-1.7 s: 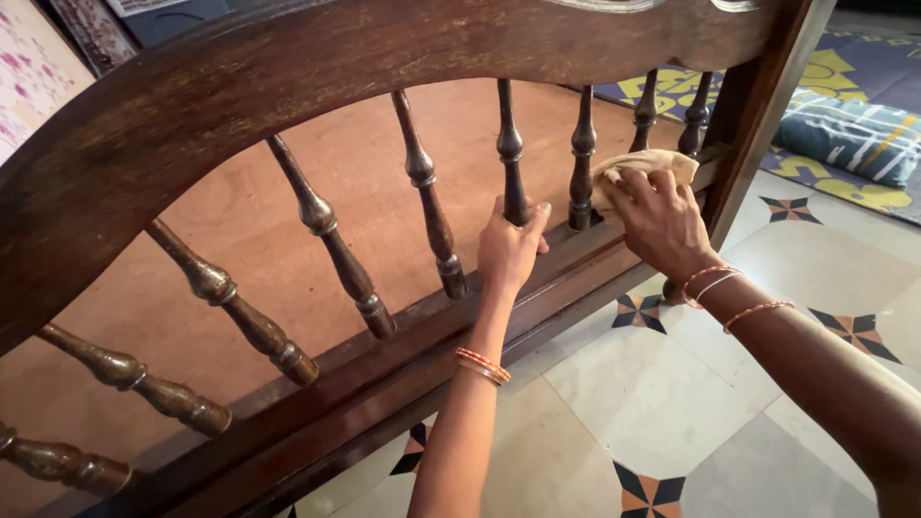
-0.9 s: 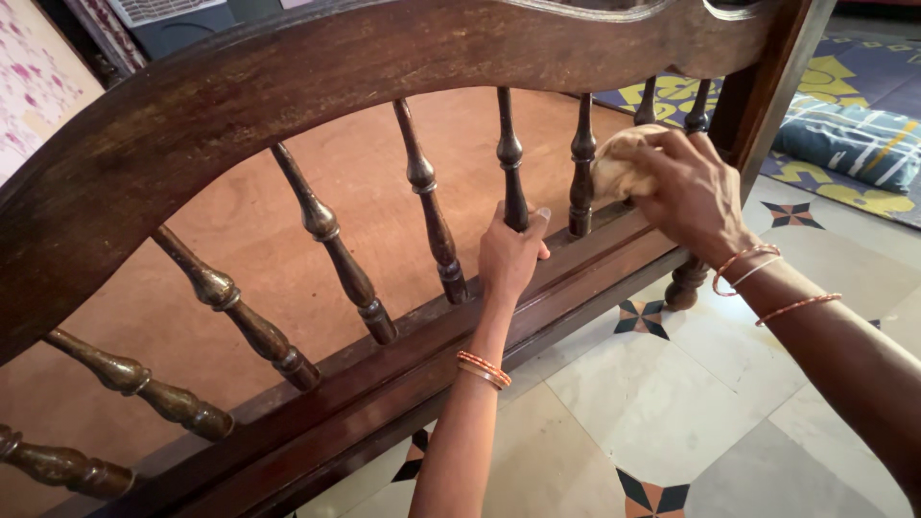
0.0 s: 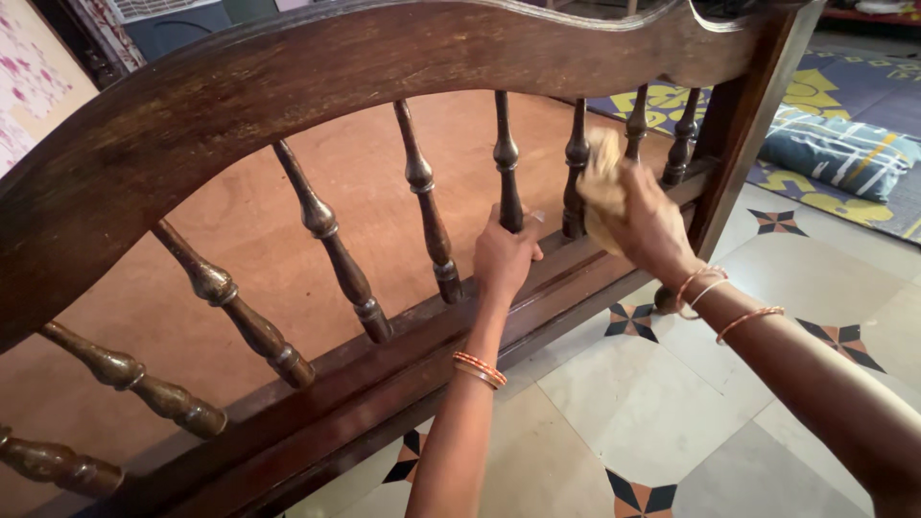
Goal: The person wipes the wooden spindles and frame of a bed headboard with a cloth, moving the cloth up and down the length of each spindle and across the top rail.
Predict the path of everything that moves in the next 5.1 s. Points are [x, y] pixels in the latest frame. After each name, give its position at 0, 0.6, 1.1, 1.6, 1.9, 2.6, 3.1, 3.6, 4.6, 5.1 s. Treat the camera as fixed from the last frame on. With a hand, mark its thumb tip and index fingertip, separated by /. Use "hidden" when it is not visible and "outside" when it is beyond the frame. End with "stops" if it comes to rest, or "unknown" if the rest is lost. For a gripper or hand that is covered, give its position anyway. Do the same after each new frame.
beige cleaning cloth: [603, 184] [603, 208] [636, 162] [614, 200] [614, 193] [611, 195] [601, 145] [587, 181] [614, 156] [596, 191]
right hand: [601, 209]/[622, 159] [613, 229]/[622, 197] [638, 200]/[613, 167] [616, 228]/[617, 186] [616, 210]/[615, 172] [612, 231]/[595, 198] [608, 169]/[606, 129] [592, 208]/[588, 175] [618, 164]/[622, 135] [602, 217]/[596, 195]

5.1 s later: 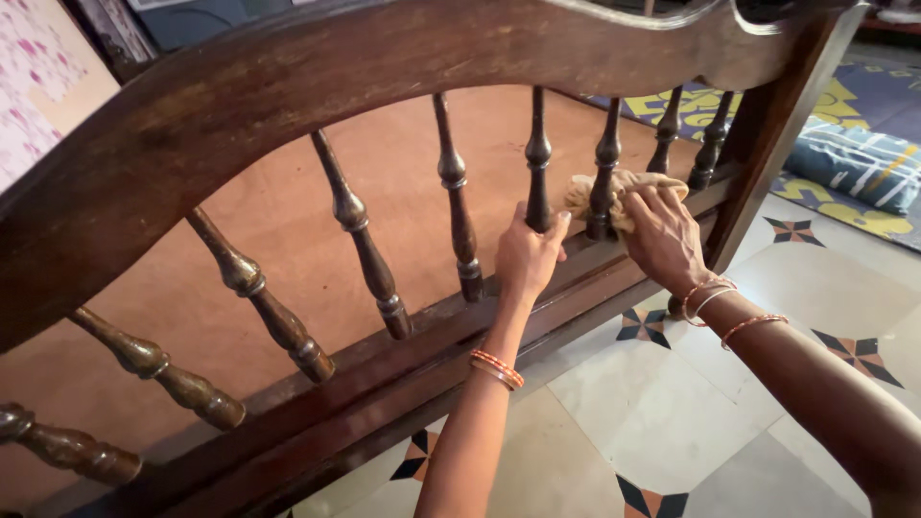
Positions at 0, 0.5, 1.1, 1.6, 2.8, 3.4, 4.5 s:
beige cleaning cloth: [623, 196] [647, 160] [621, 199] [615, 192] [628, 204] [629, 200] [612, 234]
right hand: [628, 223]/[623, 200] [654, 170]/[661, 142] [633, 215]/[630, 187] [628, 196]/[619, 176] [636, 228]/[630, 201] [624, 209]/[637, 200] [621, 248]/[643, 205]

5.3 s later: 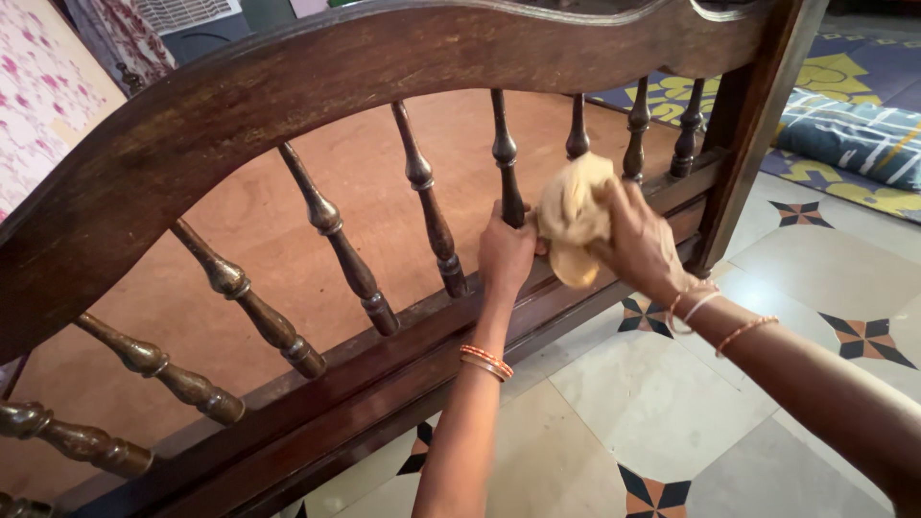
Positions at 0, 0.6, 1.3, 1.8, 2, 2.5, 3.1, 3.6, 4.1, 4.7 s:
beige cleaning cloth: [576, 213] [608, 136] [590, 152] [575, 179] [579, 229] [591, 167] [570, 169] [585, 216] [581, 184] [576, 206]
right hand: [586, 242]/[601, 187] [622, 157]/[644, 112] [600, 169]/[612, 128] [591, 214]/[597, 163] [602, 254]/[598, 202] [609, 176]/[620, 133] [583, 205]/[591, 152] [609, 234]/[601, 188] [604, 213]/[603, 161] [596, 233]/[592, 184]

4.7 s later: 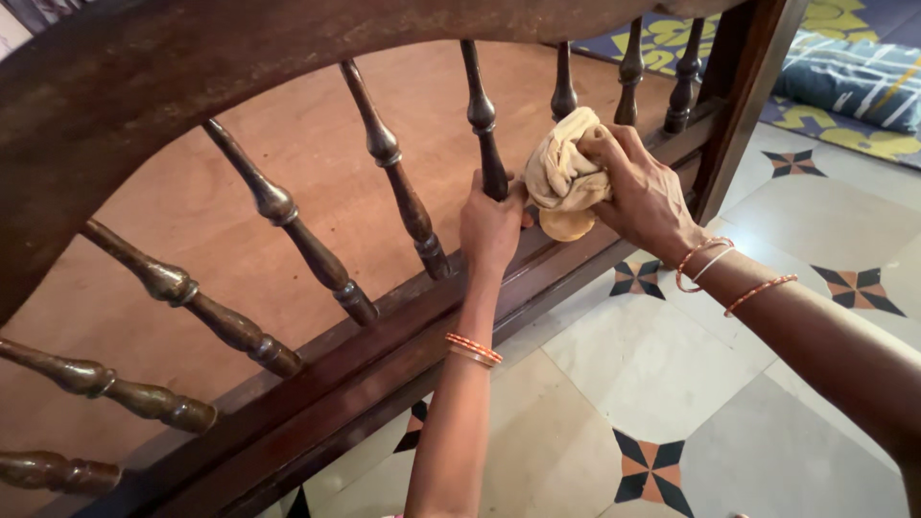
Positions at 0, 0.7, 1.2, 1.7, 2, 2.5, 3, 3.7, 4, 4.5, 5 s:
beige cleaning cloth: [566, 171] [563, 178] [567, 180] [570, 186] [568, 188] [596, 129] [563, 154] [562, 202] [587, 186] [558, 191] [551, 142]
left hand: [524, 181]/[510, 180] [521, 181]/[511, 178] [523, 180]/[513, 177] [524, 181]/[514, 181] [524, 182]/[513, 183] [528, 182]/[517, 186] [529, 190]/[518, 185] [511, 190]/[498, 182] [516, 191]/[503, 186] [520, 184]/[504, 185] [519, 202]/[504, 185]
right hand: [589, 201]/[584, 145] [583, 212]/[584, 154] [580, 213]/[587, 158] [583, 219]/[589, 163] [579, 221]/[589, 167] [611, 162]/[621, 112] [579, 180]/[574, 148] [593, 226]/[575, 185] [603, 205]/[595, 162] [584, 214]/[565, 165] [549, 201]/[533, 177]

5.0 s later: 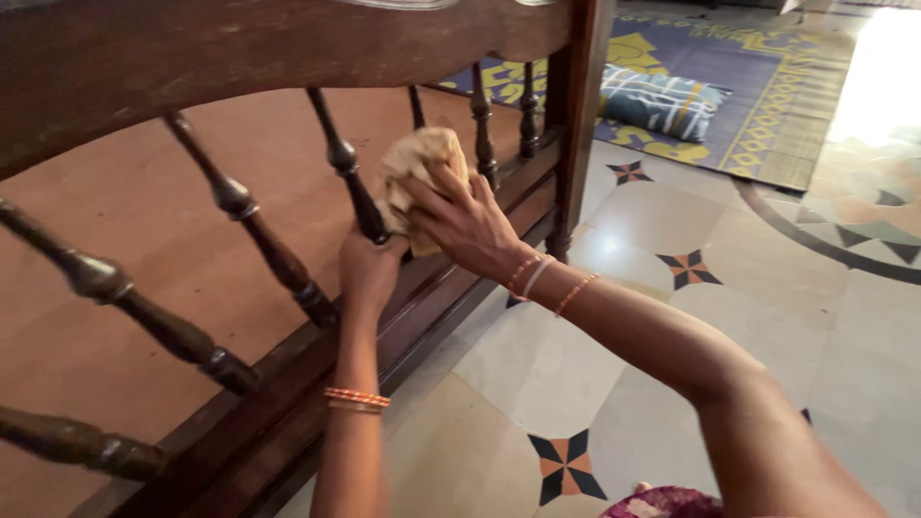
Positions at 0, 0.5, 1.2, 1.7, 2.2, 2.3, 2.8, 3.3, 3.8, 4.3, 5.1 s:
beige cleaning cloth: [422, 176] [429, 223] [462, 236] [494, 258] [482, 265] [465, 285] [510, 223] [477, 258] [500, 66] [479, 108] [489, 120]
left hand: [402, 233]/[387, 218] [396, 223]/[389, 195] [406, 211]/[395, 198] [407, 215]/[405, 215] [410, 213]/[396, 213] [411, 213]/[399, 206] [411, 216]/[399, 200] [406, 211]/[394, 198] [407, 213]/[396, 204] [407, 214]/[401, 209] [413, 217]/[407, 212]
right hand: [430, 229]/[410, 209] [456, 260]/[427, 232] [489, 264]/[463, 229] [508, 273]/[481, 250] [499, 286]/[477, 249] [490, 300]/[460, 269] [537, 234]/[512, 205] [484, 264]/[479, 231] [493, 132]/[511, 77] [478, 94]/[479, 82] [475, 121]/[485, 91]

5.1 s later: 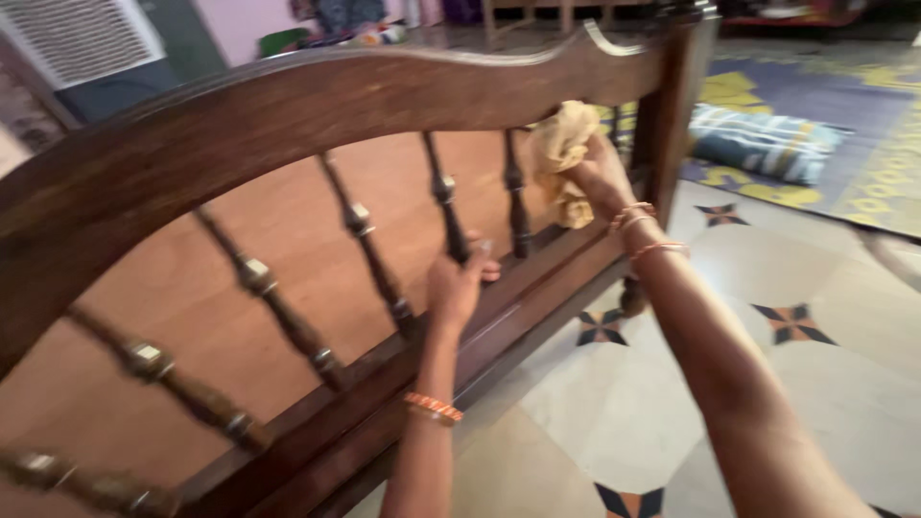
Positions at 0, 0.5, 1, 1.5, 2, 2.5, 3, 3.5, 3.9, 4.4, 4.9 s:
beige cleaning cloth: [563, 155] [552, 174] [561, 206] [550, 174] [544, 190] [550, 208] [546, 139] [551, 168] [558, 207] [563, 215] [517, 242]
left hand: [485, 244]/[479, 240] [478, 247]/[468, 243] [479, 249]/[469, 245] [476, 247]/[468, 245] [476, 248]/[469, 246] [473, 249]/[465, 246] [472, 245]/[465, 246] [474, 248]/[469, 245] [476, 255]/[483, 254] [481, 244]/[470, 232] [468, 228]/[461, 225]
right hand: [549, 156]/[560, 128] [538, 194]/[566, 157] [542, 233]/[565, 198] [542, 176]/[543, 159] [539, 196]/[556, 172] [545, 226]/[555, 203] [539, 164]/[554, 142] [542, 181]/[558, 157] [548, 225]/[562, 193] [552, 235]/[560, 204] [516, 275]/[520, 231]

